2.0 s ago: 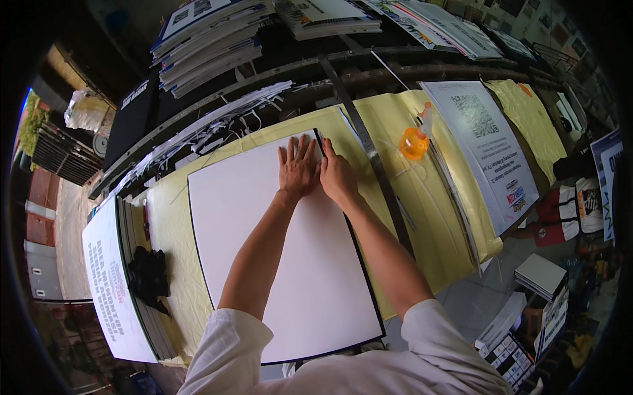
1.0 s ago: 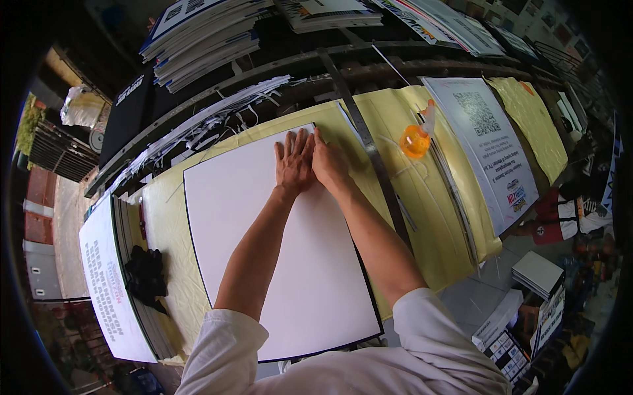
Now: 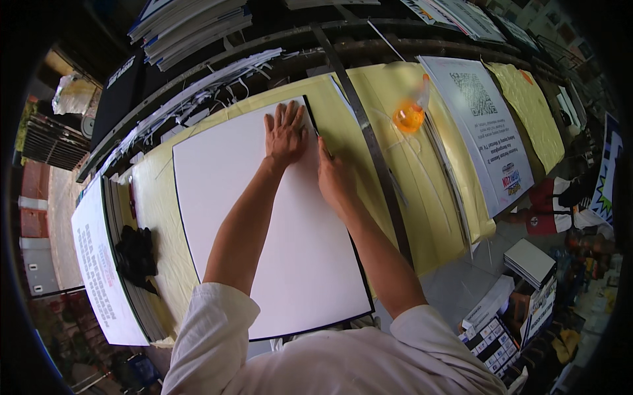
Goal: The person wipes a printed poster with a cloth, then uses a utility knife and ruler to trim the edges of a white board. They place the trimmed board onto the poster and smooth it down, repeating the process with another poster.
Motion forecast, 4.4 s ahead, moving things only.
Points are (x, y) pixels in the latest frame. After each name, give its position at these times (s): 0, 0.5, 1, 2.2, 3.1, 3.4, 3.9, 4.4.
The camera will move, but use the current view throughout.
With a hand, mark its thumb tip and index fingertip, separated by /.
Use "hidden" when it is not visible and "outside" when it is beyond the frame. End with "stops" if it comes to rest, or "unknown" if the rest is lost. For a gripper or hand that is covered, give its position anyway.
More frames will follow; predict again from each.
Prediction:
large white board: (267, 215) (267, 215) (263, 201) (262, 207) (249, 239) (252, 231) stops
red utility knife: (320, 142) (349, 228) (337, 199) (376, 305) (397, 288) (388, 276) (333, 162) (314, 138)
left hand: (303, 130)/(300, 106) (302, 127)/(299, 104) (289, 106)/(284, 86) (317, 155)/(312, 132) (293, 303)/(300, 262) (272, 318)/(293, 282) (306, 160)/(301, 141) (314, 155)/(304, 130)
right hand: (322, 162)/(322, 135) (351, 253)/(352, 225) (339, 224)/(341, 195) (377, 326)/(379, 305) (393, 303)/(405, 282) (383, 292)/(396, 270) (333, 183)/(338, 157) (314, 152)/(316, 130)

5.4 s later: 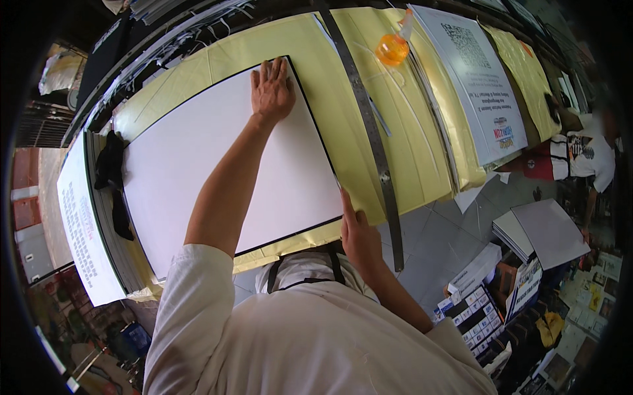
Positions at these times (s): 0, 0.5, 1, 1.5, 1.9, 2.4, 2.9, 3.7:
large white board: (229, 163) (229, 163) (234, 180) (243, 175) (245, 155) stops
red utility knife: (343, 195) (360, 243) (394, 201) (357, 185) (338, 139) (303, 59) (287, 40) (287, 43)
left hand: (289, 80)/(283, 59) (289, 76)/(281, 56) (323, 180)/(293, 142) (274, 282)/(295, 244) (289, 153)/(286, 123) (292, 71)/(284, 48) (284, 60)/(276, 40) (283, 61)/(277, 39)
right hand: (346, 221)/(346, 189) (361, 266)/(366, 241) (387, 223)/(400, 196) (354, 204)/(365, 173) (334, 160)/(345, 129) (301, 73)/(308, 53) (287, 53)/(291, 36) (287, 57)/(291, 39)

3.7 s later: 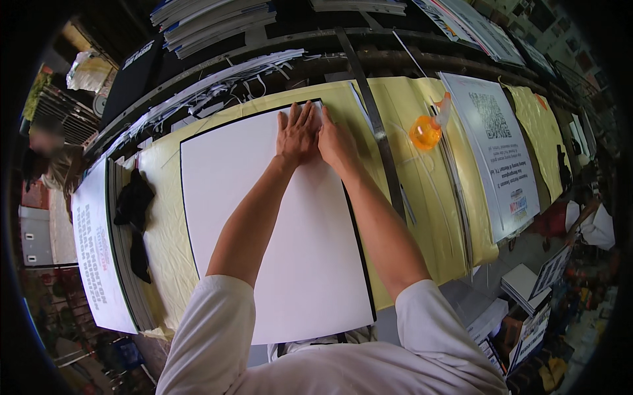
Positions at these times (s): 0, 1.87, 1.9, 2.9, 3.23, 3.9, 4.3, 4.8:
large white board: (275, 219) (275, 219) (275, 219) (264, 235) (254, 234) stops
red utility knife: (322, 113) (367, 295) (367, 295) (395, 310) (399, 297) (355, 182) (331, 147) (333, 154)
left hand: (317, 131)/(313, 106) (347, 206)/(337, 177) (347, 205)/(336, 176) (272, 327)/(294, 306) (243, 319)/(261, 295) (327, 228)/(315, 185) (319, 168)/(312, 143) (318, 163)/(313, 138)
right hand: (322, 129)/(326, 108) (367, 312)/(373, 288) (367, 313)/(373, 290) (393, 316)/(405, 296) (392, 305)/(406, 284) (352, 199)/(358, 172) (329, 163)/(333, 140) (334, 176)/(335, 151)

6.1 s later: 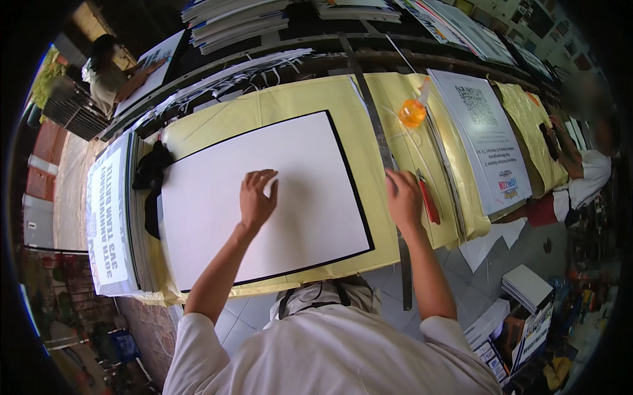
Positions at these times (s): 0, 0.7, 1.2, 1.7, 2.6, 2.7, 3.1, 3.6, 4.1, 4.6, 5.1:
long black-and-white trimmed strip: (245, 132) (249, 136) (210, 96) (107, 163) (188, 173) (179, 188) (162, 156) (191, 99) (221, 78) (228, 71) hidden
left hand: (277, 183)/(278, 173) (305, 213)/(298, 190) (311, 212)/(302, 188) (263, 168)/(233, 149) (227, 188)/(228, 147) (218, 204)/(233, 178) (167, 171)/(172, 160) (148, 134)/(150, 121) (166, 110)/(172, 100) (212, 133)/(212, 120) (313, 184)/(308, 155)
right hand: (389, 179)/(391, 171) (332, 116)/(334, 114) (312, 40)/(310, 40) outside (234, 176)/(238, 172) (225, 186)/(227, 178) (264, 119)/(268, 121) (288, 75)/(292, 76) (286, 60)/(290, 57) (347, 109)/(346, 104) (335, 122)/(336, 119)

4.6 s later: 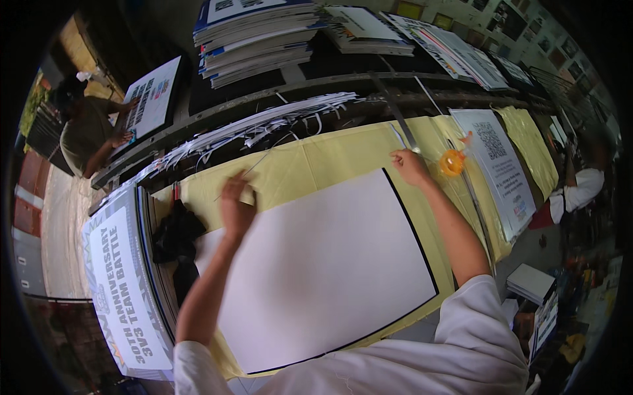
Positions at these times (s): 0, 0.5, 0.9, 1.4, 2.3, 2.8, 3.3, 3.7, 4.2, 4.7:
large white board: (315, 272) (315, 272) (315, 272) (309, 244) (307, 264) (313, 253) stops
long black-and-white trimmed strip: (351, 342) (351, 342) (351, 342) (351, 342) (376, 308) (383, 343) (471, 249) (497, 153) (535, 151) (503, 244)
left hand: (251, 192)/(252, 177) (371, 241)/(365, 213) (366, 241)/(363, 213) (354, 199)/(338, 179) (316, 309)/(309, 285) (317, 307)/(306, 282) (314, 308)/(303, 283) (311, 311)/(302, 287) (308, 315)/(297, 291) (455, 267)/(437, 240)
right hand: (390, 159)/(387, 153) (376, 171)/(377, 168) (375, 173)/(377, 170) (390, 212)/(393, 201) (325, 364)/(325, 366) (351, 366)/(352, 371) (538, 192)/(528, 188) (571, 85)/(562, 79) (585, 97)/(575, 103) (568, 115)/(545, 105)

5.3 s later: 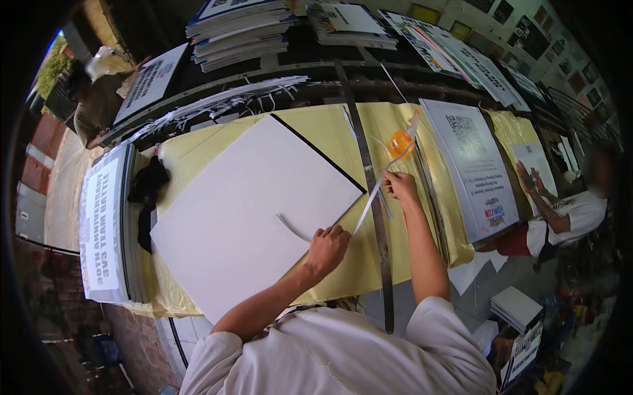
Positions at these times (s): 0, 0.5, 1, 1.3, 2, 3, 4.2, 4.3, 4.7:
large white board: (254, 212) (254, 212) (254, 212) (254, 212) (254, 212) hidden (250, 240) stops
long black-and-white trimmed strip: (364, 212) (320, 189) (228, 111) (221, 91) (228, 96) hidden hidden hidden hidden
short black trimmed strip: (319, 151) (319, 151) (319, 151) (319, 151) (319, 151) (319, 151) (342, 242) (345, 240) (340, 231)
left hand: (346, 241)/(346, 236) (251, 233)/(255, 223) (154, 153)/(157, 145) (154, 122)/(157, 114) (205, 182)/(194, 165) unknown
right hand: (385, 171)/(384, 179) (394, 149)/(392, 146) (325, 85)/(325, 85) (297, 71)/(299, 75) (318, 147)/(329, 134) (359, 265)/(374, 258) (350, 303)/(348, 306) (354, 302)/(351, 305) (377, 285)/(373, 288)

